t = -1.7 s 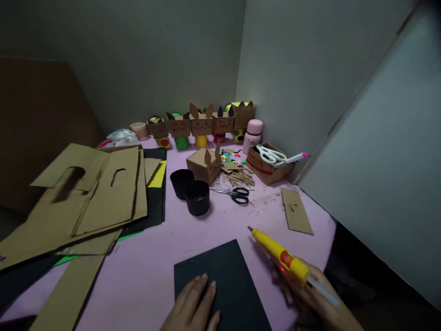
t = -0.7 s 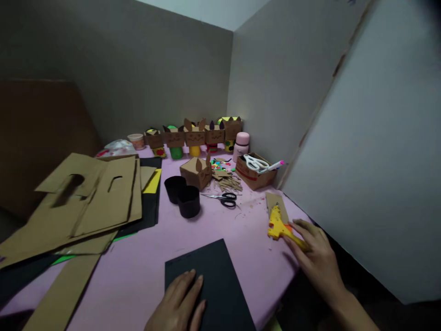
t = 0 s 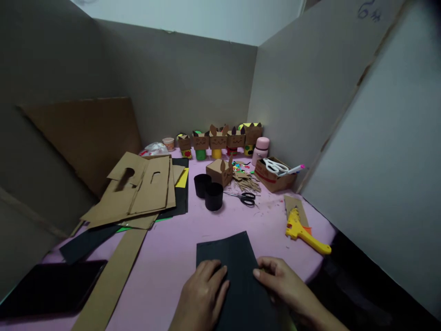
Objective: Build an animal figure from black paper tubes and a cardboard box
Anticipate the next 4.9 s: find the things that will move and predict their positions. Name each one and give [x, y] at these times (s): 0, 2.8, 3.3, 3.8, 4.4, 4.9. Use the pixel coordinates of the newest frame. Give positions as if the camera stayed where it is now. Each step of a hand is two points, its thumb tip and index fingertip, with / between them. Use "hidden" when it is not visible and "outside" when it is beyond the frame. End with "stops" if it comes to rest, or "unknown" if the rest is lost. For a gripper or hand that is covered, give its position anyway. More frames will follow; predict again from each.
black paper sheet: [234, 278] outside outside outside outside outside
right hand: [251, 267]/[251, 273] outside outside/[279, 325] outside outside outside

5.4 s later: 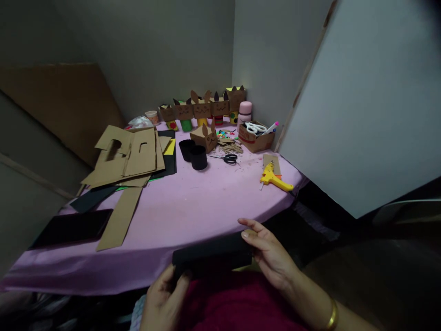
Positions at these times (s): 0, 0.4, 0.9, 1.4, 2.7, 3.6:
black paper sheet: [212, 255] [211, 253] [204, 261] [206, 252] [196, 243] [201, 247]
right hand: [242, 234]/[239, 220] [240, 226]/[238, 215] [239, 251]/[239, 253] [234, 230]/[239, 243] [227, 223]/[231, 230] [227, 227]/[229, 235]

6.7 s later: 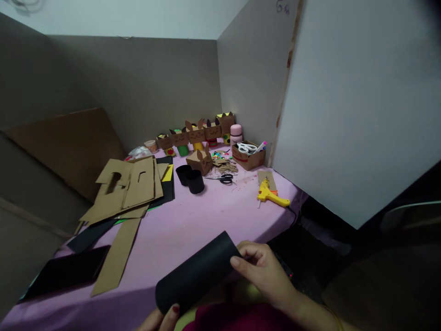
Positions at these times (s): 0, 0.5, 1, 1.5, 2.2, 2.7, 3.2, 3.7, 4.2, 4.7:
black paper sheet: [198, 271] [197, 272] [207, 297] [210, 304] [209, 304] [206, 300] [199, 262] [198, 279] [201, 270] [196, 274]
right hand: [230, 258]/[239, 271] [231, 263]/[236, 275] [227, 276]/[229, 289] [220, 280]/[215, 295] [219, 279]/[217, 294] [216, 268]/[228, 282] [227, 245]/[231, 259] [218, 265]/[224, 275] [221, 262]/[224, 271] [219, 267]/[218, 274]

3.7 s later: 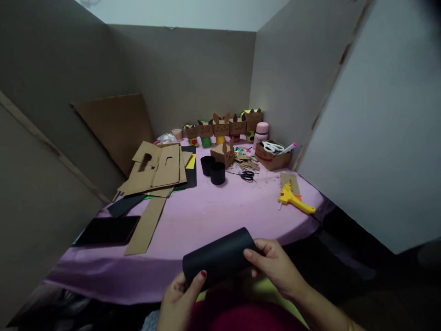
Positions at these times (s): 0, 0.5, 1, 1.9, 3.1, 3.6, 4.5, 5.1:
black paper sheet: [219, 258] [223, 252] [216, 254] [212, 256] [220, 263] [227, 261] [219, 224] [218, 237]
left hand: [206, 270]/[207, 264] [211, 263]/[207, 253] [206, 262]/[201, 253] [202, 264]/[195, 257] [209, 272]/[206, 263] [209, 275]/[211, 260] [203, 238]/[200, 229] [195, 236]/[195, 231]
right hand: [242, 250]/[244, 261] [244, 248]/[244, 257] [242, 252]/[238, 259] [249, 261]/[240, 239] [242, 259]/[244, 271] [249, 262]/[245, 270] [249, 235]/[238, 226] [249, 228]/[236, 217]

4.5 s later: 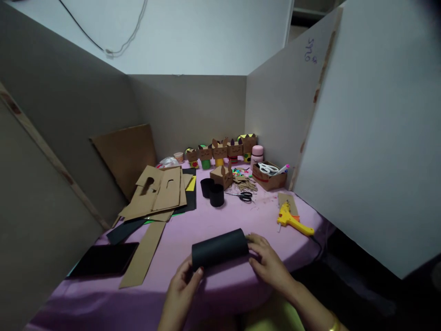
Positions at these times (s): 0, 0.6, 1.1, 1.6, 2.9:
black paper sheet: [220, 249] [219, 263] [226, 266] [222, 265] [227, 278]
left hand: [204, 264]/[202, 254] [196, 262]/[196, 257] [195, 267]/[195, 266] [202, 268]/[204, 268] [219, 288]/[222, 279]
right hand: [251, 260]/[239, 251] [250, 253]/[237, 241] [253, 245]/[241, 243] [257, 247]/[247, 258] [242, 274]/[234, 270]

